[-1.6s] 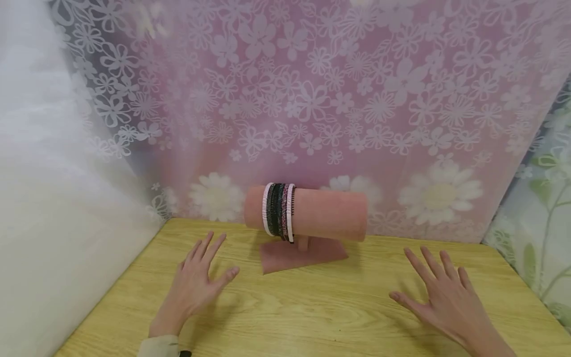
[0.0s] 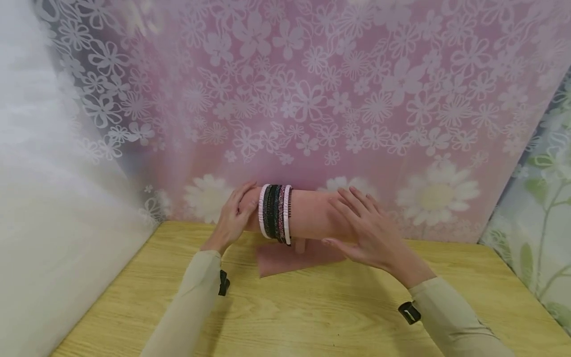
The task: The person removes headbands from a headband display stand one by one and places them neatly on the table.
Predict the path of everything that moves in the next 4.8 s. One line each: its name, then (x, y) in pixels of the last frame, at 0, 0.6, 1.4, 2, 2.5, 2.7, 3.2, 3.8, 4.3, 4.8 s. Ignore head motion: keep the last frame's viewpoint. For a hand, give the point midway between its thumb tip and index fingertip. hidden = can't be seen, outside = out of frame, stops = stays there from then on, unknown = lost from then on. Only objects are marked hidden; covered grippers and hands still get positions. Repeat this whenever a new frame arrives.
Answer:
right hand: (334, 219) (303, 205) (291, 203) (292, 204) (292, 203) (290, 204) (292, 205) (297, 206) stops

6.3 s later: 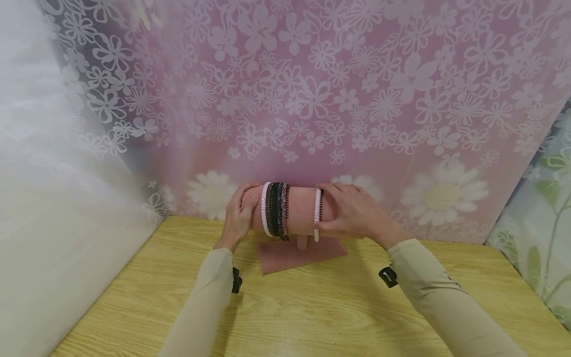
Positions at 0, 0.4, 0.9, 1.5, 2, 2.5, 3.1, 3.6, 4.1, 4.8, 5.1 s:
pale pink toothed headband: (318, 212) (318, 212) (319, 212) (326, 212) (328, 212) (331, 214) (334, 213) (336, 214) (336, 213) (342, 214) (342, 214)
right hand: (322, 206) (323, 206) (324, 205) (330, 205) (333, 205) (335, 205) (338, 207) (340, 207) (340, 207) (345, 207) (345, 207)

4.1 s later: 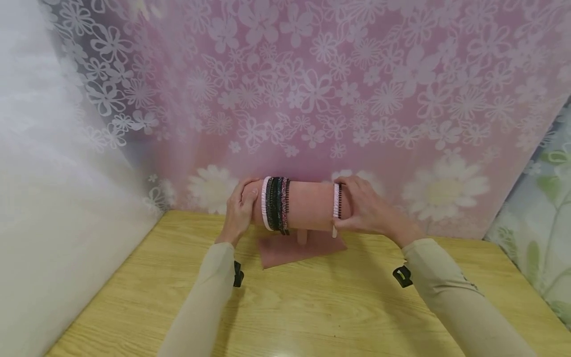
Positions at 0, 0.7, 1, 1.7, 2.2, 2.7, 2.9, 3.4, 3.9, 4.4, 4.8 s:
pale pink toothed headband: (336, 207) (342, 208) (343, 208) (346, 208) (350, 207) (357, 207) (357, 207) (358, 206) (362, 205) (365, 204) (376, 202)
right hand: (340, 201) (346, 201) (345, 201) (350, 200) (353, 201) (358, 201) (358, 202) (365, 208) (372, 215) (373, 216) (386, 215)

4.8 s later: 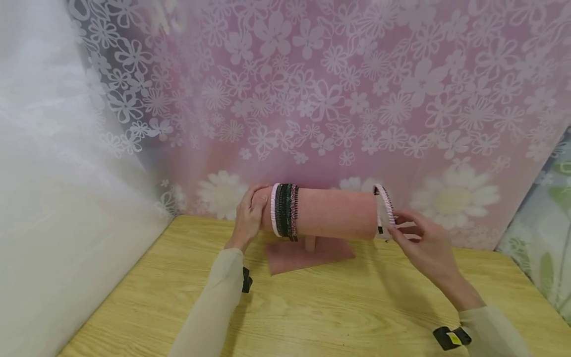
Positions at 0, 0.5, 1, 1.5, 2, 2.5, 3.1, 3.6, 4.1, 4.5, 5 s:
pale pink toothed headband: (385, 210) (406, 221) (425, 241) (441, 252) (452, 261) (467, 267) (483, 272) (488, 271) (493, 272) stops
right hand: (395, 223) (415, 241) (433, 258) (449, 272) (460, 280) (478, 284) (499, 288) (508, 289) unknown

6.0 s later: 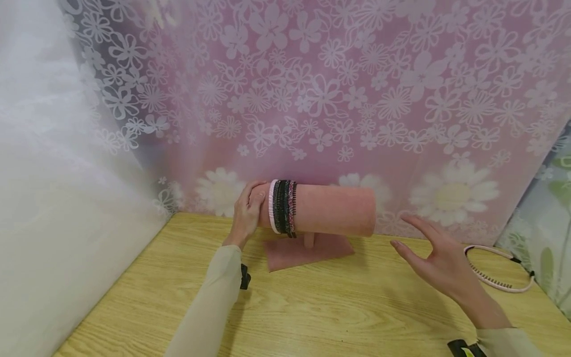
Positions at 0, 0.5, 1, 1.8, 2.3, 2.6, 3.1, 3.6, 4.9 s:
right hand: (403, 231) (383, 223) (366, 210) (344, 199) (331, 197) (322, 194) (309, 191) (301, 190) (297, 194)

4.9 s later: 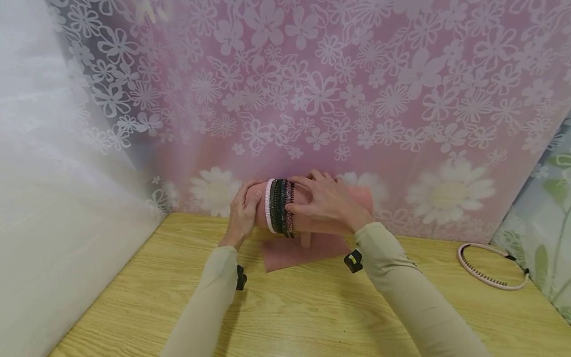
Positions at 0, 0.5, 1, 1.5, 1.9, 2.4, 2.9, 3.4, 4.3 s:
dark pink patterned headband: (290, 208) (291, 209) (292, 209) (294, 210) (296, 210) (298, 210) (301, 210) (304, 210) (309, 210)
right hand: (294, 193) (295, 193) (296, 194) (298, 194) (299, 194) (301, 195) (305, 195) (307, 196) (313, 196)

